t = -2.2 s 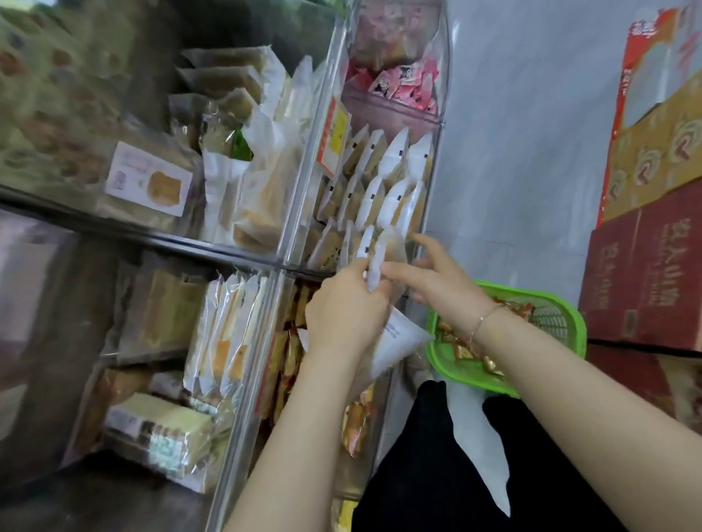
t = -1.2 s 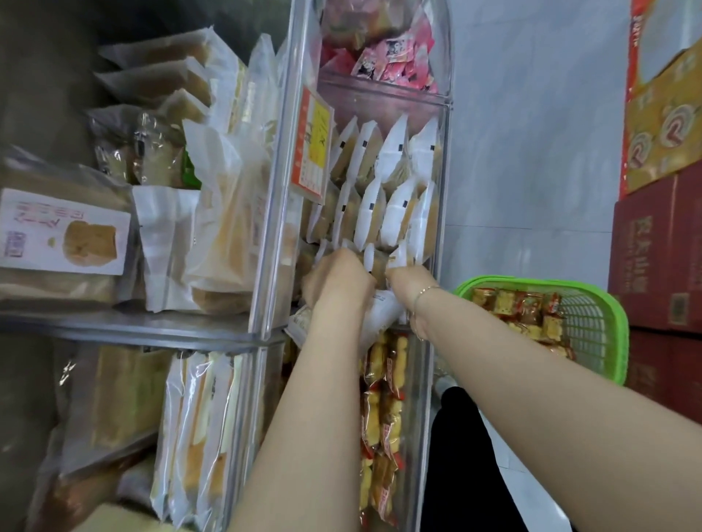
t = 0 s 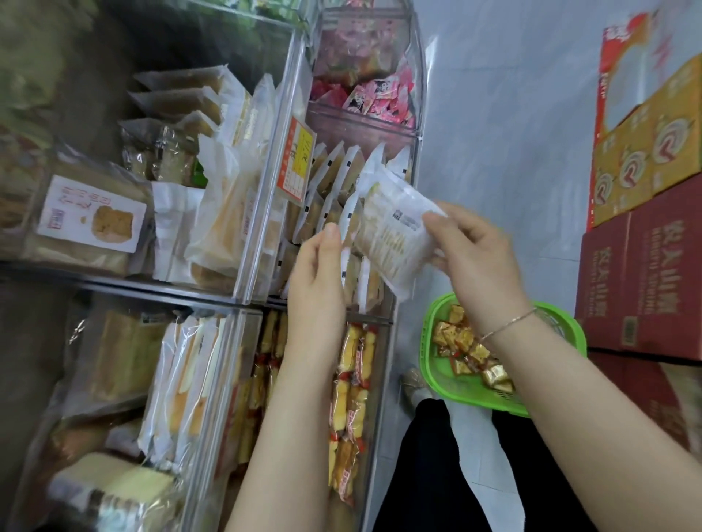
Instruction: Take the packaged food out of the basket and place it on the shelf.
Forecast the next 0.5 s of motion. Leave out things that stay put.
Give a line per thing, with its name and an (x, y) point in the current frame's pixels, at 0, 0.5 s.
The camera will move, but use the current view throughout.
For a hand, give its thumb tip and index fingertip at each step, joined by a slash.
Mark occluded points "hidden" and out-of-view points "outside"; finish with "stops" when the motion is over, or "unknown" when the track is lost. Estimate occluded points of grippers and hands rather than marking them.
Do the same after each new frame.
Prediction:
white toast packet with cartoon: (393, 230) (352, 294)
left hand: (329, 224)/(341, 225) (341, 284)/(346, 269)
right hand: (423, 211)/(408, 203) (394, 272)/(401, 250)

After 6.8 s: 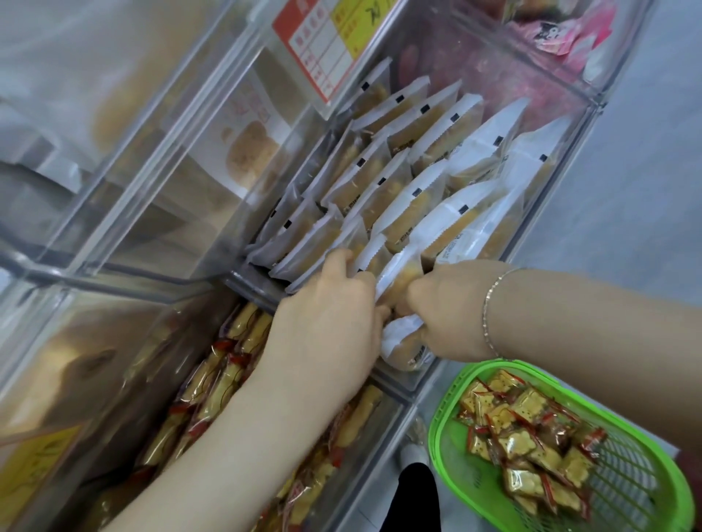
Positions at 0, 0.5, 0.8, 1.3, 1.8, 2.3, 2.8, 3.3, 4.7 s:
white toast packet with cartoon: (405, 342) (443, 318) (443, 318) (443, 318) (403, 349) (408, 353) (423, 339) stops
left hand: (391, 296)/(370, 294) (422, 321)/(379, 313) unknown
right hand: (424, 329)/(416, 328) (456, 250)/(430, 257) (479, 231)/(437, 232) (486, 199)/(472, 222) (373, 338)/(358, 284) (375, 330)/(368, 300) (375, 188)/(359, 188) (348, 153)/(325, 161) (379, 284)/(347, 233)

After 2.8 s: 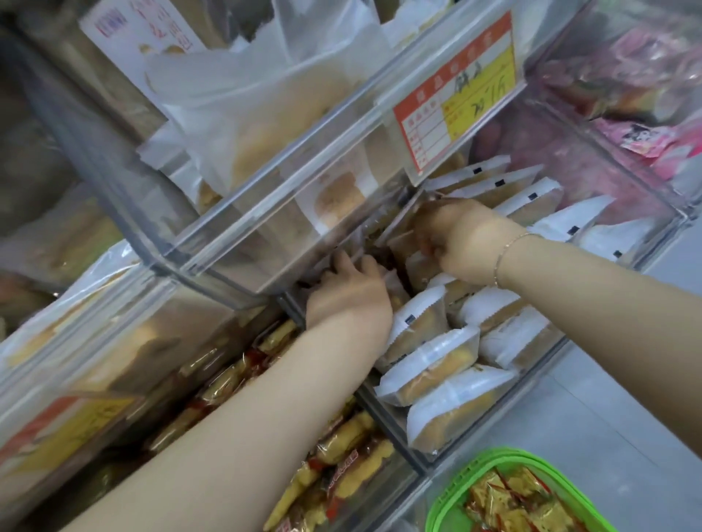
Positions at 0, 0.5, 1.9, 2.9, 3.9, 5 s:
white toast packet with cartoon: (457, 408) (457, 408) (457, 408) (448, 410) (447, 399) (457, 405)
left hand: (367, 295)/(357, 259) (366, 270)/(342, 236) (363, 280)/(360, 266) (401, 357)/(402, 352) (407, 365)/(400, 364) (433, 351)/(421, 343)
right hand: (435, 245)/(419, 242) (418, 209)/(394, 211) (421, 341)/(402, 283) (449, 409)/(424, 375) (449, 375)/(417, 360) (567, 267)/(538, 260)

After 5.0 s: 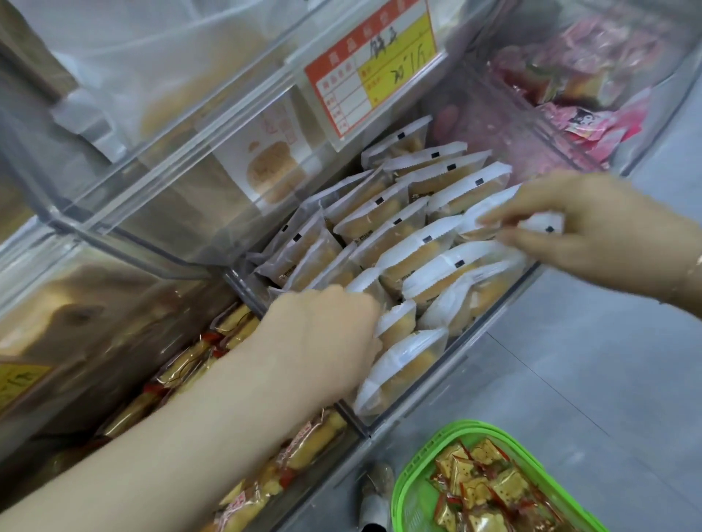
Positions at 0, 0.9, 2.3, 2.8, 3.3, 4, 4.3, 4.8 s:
left hand: (377, 320)/(368, 315) (477, 205)/(457, 195) (417, 145)/(402, 150) (443, 155)/(435, 162) (446, 148)/(438, 156) (467, 177)/(462, 186) (430, 219)/(426, 191) (324, 201)/(330, 185)
right hand: (497, 235)/(473, 230) (536, 192)/(518, 197) (470, 155)/(452, 152) (481, 178)/(459, 165) (491, 174)/(458, 171) (504, 177)/(491, 187) (538, 212)/(500, 208) (397, 165)/(368, 157)

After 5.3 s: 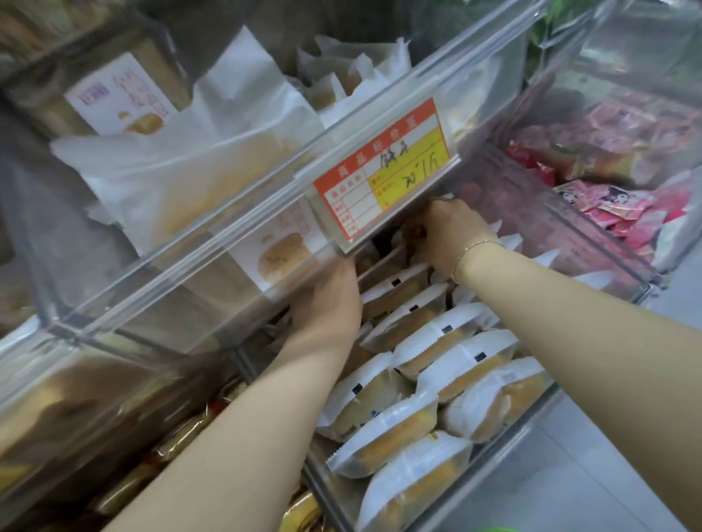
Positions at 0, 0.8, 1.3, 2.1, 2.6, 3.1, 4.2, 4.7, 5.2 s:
left hand: (342, 270)/(348, 257) (381, 311)/(335, 272) (308, 364)/(293, 315) (299, 356)/(281, 315) (312, 404)/(307, 369) (305, 401)/(299, 388) (325, 400)/(314, 358) (389, 445)/(413, 423) outside
right hand: (415, 228)/(405, 226) (433, 265)/(411, 248) (396, 295)/(365, 259) (330, 310)/(301, 288) (357, 347)/(334, 327) (356, 338)/(330, 323) (380, 322)/(349, 279) (518, 453)/(489, 420) outside

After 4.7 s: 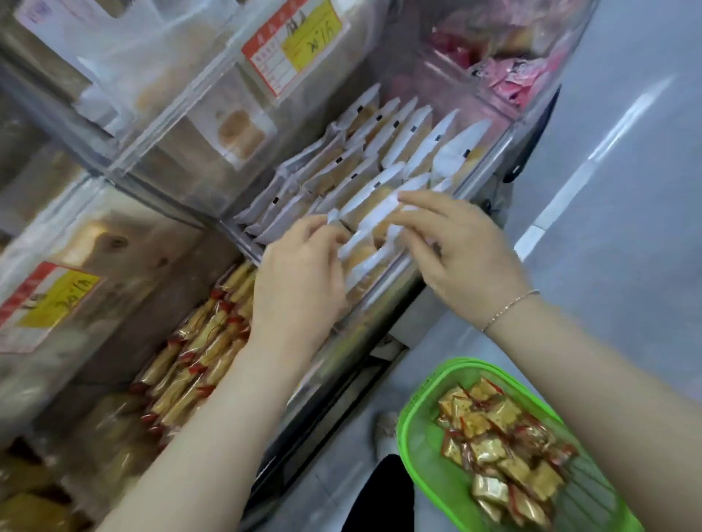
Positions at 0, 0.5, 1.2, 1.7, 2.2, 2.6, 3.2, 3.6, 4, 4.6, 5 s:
small bunch of red-edged bear cake packets: hidden (468, 439) (472, 423) (469, 439) (327, 511) outside (81, 460) (172, 421) (215, 420) (188, 472) (188, 472)
large bunch of red-edged bear cake packets: hidden (544, 484) (529, 471) (525, 474) outside outside (101, 465) (160, 422) (227, 326) (222, 340) (229, 335)
left hand: (330, 250)/(345, 237) (484, 453)/(478, 440) (477, 452)/(479, 420) (480, 449)/(476, 437) outside/(375, 505) outside (41, 463)/(66, 454) (178, 469)/(145, 404) (185, 406)/(179, 358) (134, 406)/(125, 364) (124, 376)/(100, 347)
right hand: (407, 229)/(392, 219) (565, 515)/(574, 514) (485, 463)/(517, 450) (509, 454)/(537, 460) outside outside outside/(38, 435) (62, 390)/(90, 403) (141, 285)/(164, 303) (118, 376)/(211, 335) (194, 352)/(183, 327)

